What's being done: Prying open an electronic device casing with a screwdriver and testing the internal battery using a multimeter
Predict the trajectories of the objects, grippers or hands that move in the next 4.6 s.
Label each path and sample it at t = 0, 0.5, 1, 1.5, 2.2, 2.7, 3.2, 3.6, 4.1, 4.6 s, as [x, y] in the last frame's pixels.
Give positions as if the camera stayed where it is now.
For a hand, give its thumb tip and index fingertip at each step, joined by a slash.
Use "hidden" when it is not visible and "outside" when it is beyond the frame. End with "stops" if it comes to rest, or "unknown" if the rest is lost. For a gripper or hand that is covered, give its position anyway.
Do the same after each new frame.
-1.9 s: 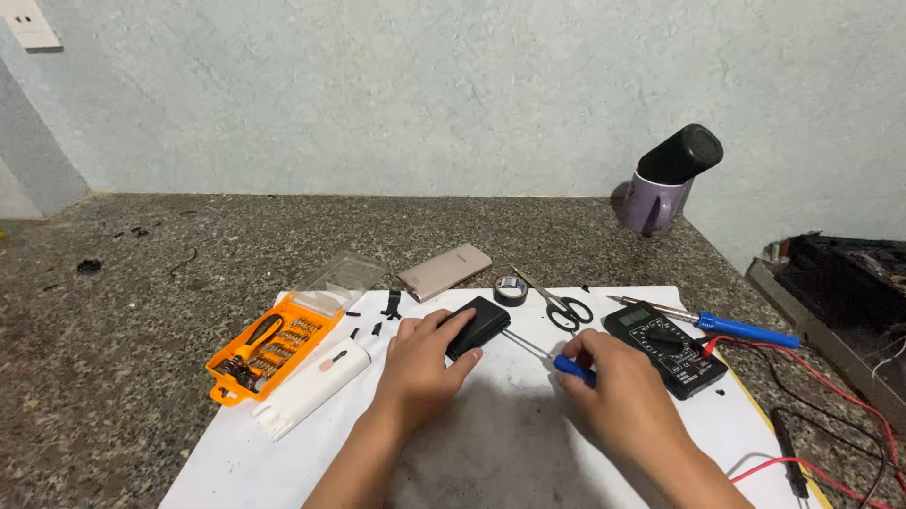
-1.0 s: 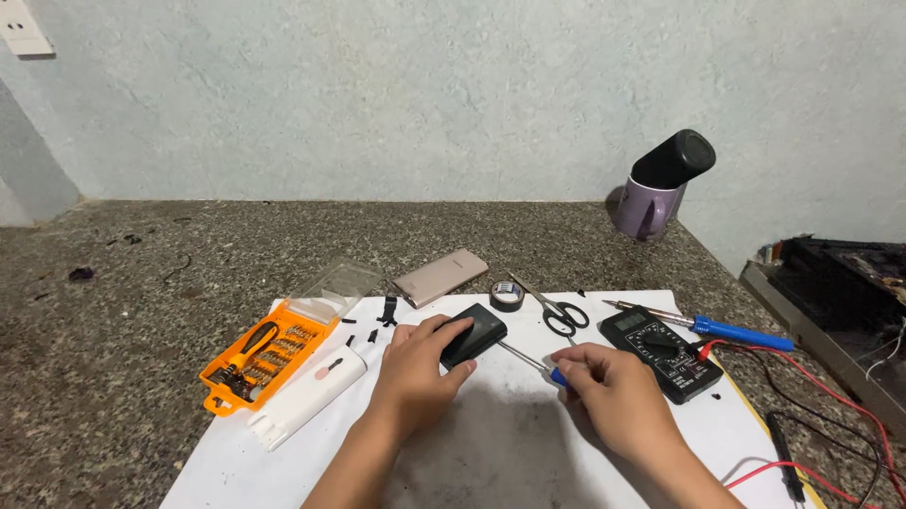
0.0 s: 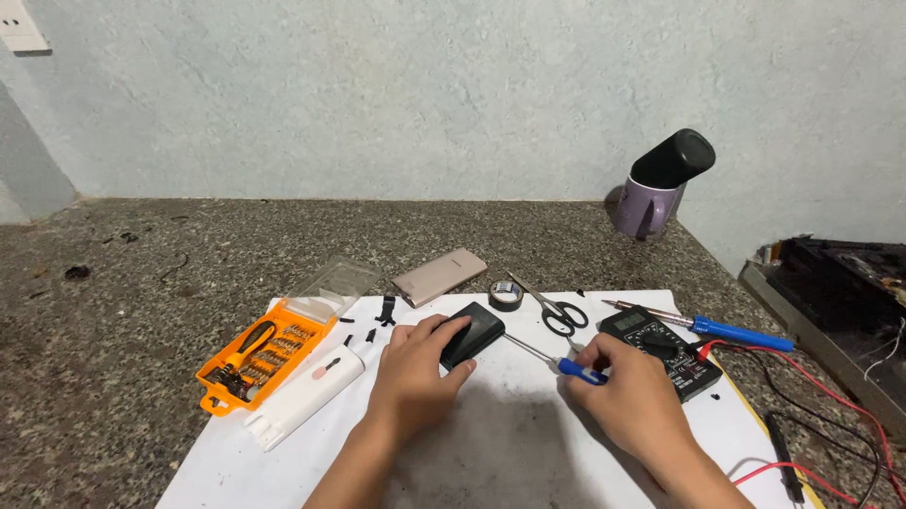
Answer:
right hand: [569, 381]/[582, 380] [564, 381]/[579, 373] [546, 396]/[563, 374] [564, 372]/[561, 384] [567, 374]/[560, 386] [564, 374]/[562, 366] stops

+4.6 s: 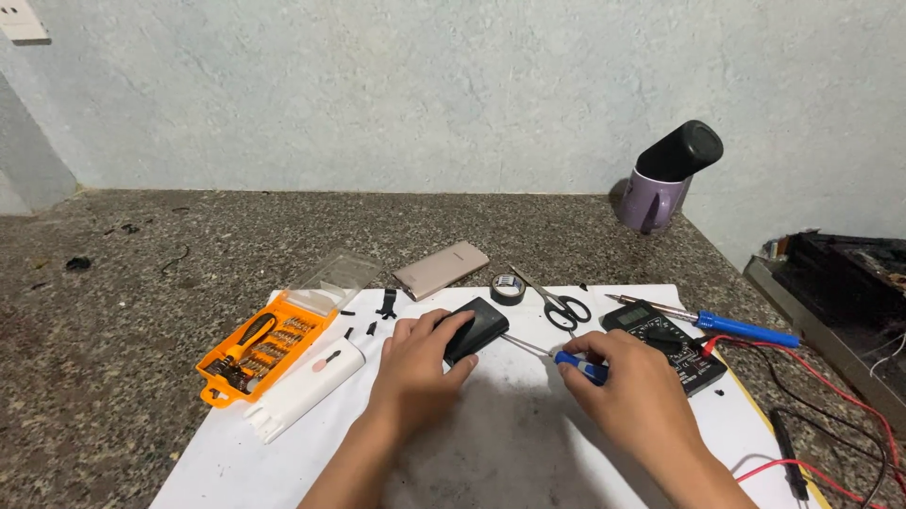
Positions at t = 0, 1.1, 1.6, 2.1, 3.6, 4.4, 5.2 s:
blue-handled screwdriver: [556, 356] [540, 377] [540, 371] [542, 354] [547, 355] [544, 355] [548, 362]
left hand: [472, 358]/[470, 315] [472, 360]/[470, 315] [470, 356]/[465, 313] [474, 337]/[468, 311] [483, 354]/[474, 311] [476, 340]/[479, 308] [477, 348]/[473, 307]
right hand: [566, 370]/[564, 357] [546, 390]/[547, 392] [541, 382]/[540, 377] [543, 369]/[536, 363] [542, 370]/[539, 357] [534, 367]/[535, 365] [547, 377]/[545, 366]

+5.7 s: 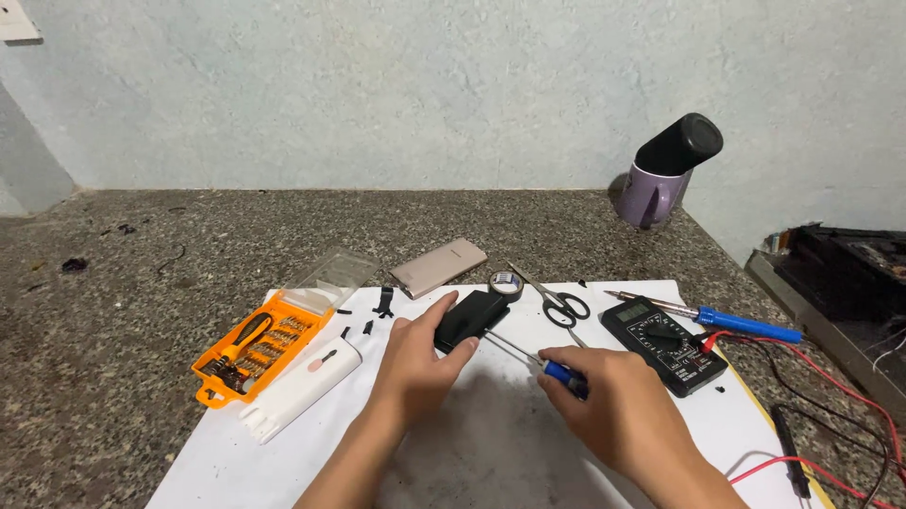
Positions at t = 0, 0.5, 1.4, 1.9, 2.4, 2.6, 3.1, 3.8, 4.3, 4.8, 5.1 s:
blue-handled screwdriver: [542, 363] [542, 375] [532, 367] [532, 364] [540, 376] [539, 381] [539, 384] [533, 365] [533, 358] [547, 365] [541, 373]
left hand: [469, 343]/[456, 292] [474, 356]/[469, 301] [467, 335]/[435, 272] [467, 333]/[436, 278] [477, 359]/[449, 281] [474, 365]/[453, 282] [467, 365]/[448, 279] [472, 333]/[437, 275] [491, 352]/[451, 286] [467, 351]/[445, 307] [470, 353]/[444, 303]
right hand: [545, 380]/[538, 364] [547, 391]/[552, 405] [522, 381]/[519, 373] [525, 379]/[522, 374] [544, 396]/[537, 377] [543, 399]/[535, 381] [535, 395]/[529, 387] [525, 381]/[516, 361] [525, 373]/[518, 356] [546, 372]/[539, 368] [541, 381]/[532, 377]

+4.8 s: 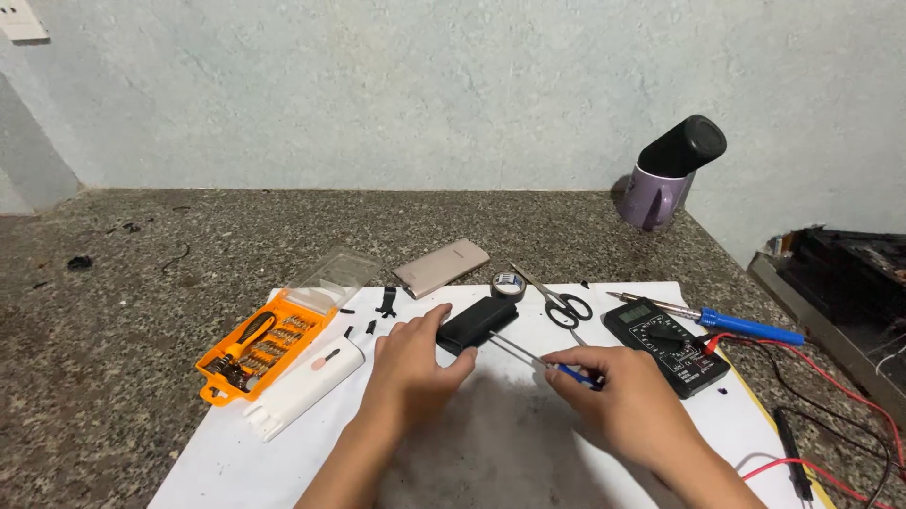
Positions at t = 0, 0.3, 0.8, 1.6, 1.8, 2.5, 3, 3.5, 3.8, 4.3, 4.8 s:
black rectangular power bank: [477, 324] [476, 324] [480, 326] [512, 344] [507, 340] [498, 336] [499, 337] [498, 333] [495, 328] stops
left hand: [469, 351]/[447, 307] [472, 353]/[446, 303] [475, 362]/[448, 305] [524, 397]/[484, 327] [503, 380]/[484, 328] [483, 369]/[465, 318] [485, 373]/[464, 314] [483, 364]/[462, 307] [493, 362]/[466, 316] [487, 349]/[481, 312] [492, 354]/[486, 315]
right hand: [548, 372]/[540, 368] [542, 381]/[534, 378] [543, 389]/[534, 381] [533, 376]/[524, 354] [535, 376]/[528, 347] [537, 378]/[537, 346] [541, 377]/[544, 346] [544, 378]/[548, 344] [548, 383]/[542, 376] [566, 379]/[562, 381] [567, 382]/[556, 380]

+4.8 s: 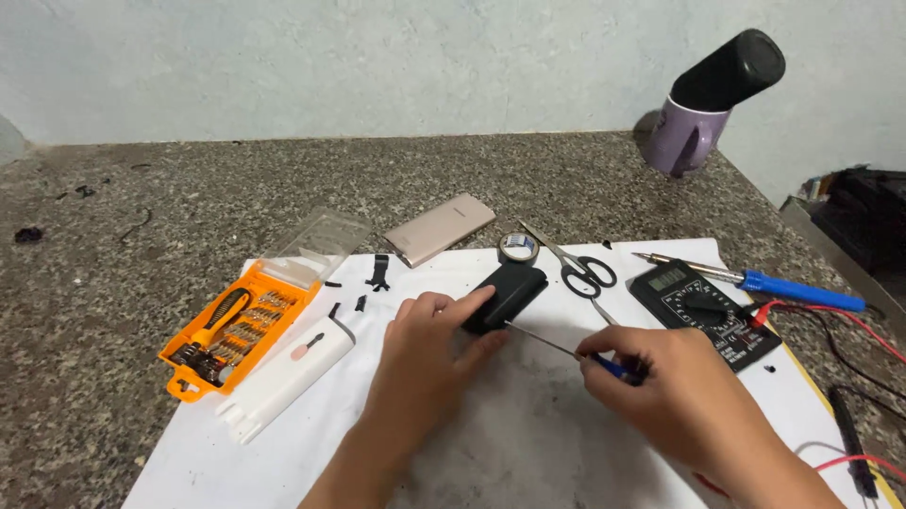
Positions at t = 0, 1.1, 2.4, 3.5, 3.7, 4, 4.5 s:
black rectangular power bank: [505, 297] [483, 290] [501, 295] [505, 316] stops
blue-handled screwdriver: [583, 356] [548, 363] [553, 358] [607, 353] [614, 371] [612, 368] [606, 371]
left hand: [500, 336]/[492, 289] [483, 329]/[421, 261] [493, 321]/[442, 267] [503, 374]/[516, 304] [508, 368]/[516, 306] [518, 369]/[509, 298] [524, 364]/[508, 299]
right hand: [590, 370]/[576, 366] [554, 370]/[544, 374] [543, 368]/[537, 361] [605, 366]/[608, 375] [620, 387]/[627, 400] [616, 385]/[620, 395] [608, 383]/[603, 390]

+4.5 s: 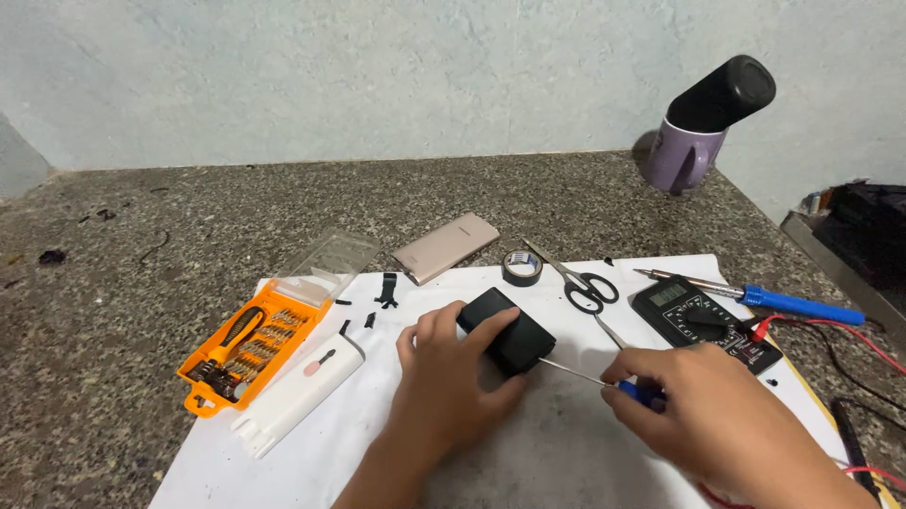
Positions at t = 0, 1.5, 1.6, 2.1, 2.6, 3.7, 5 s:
black rectangular power bank: [505, 331] [509, 332] [509, 330] [486, 321] stops
blue-handled screwdriver: [609, 385] [562, 380] [560, 380] [585, 375] [588, 370] [583, 377] [568, 397]
left hand: [529, 378]/[513, 315] [525, 371]/[485, 313] [524, 370]/[484, 310] [516, 355]/[458, 299] [514, 355]/[466, 296] [504, 363]/[474, 297] [502, 372]/[479, 302]
right hand: [611, 395]/[606, 403] [562, 378]/[574, 408] [562, 377]/[574, 411] [582, 389]/[582, 391] [589, 392]/[589, 373] [583, 399]/[586, 383] [559, 417]/[572, 412]

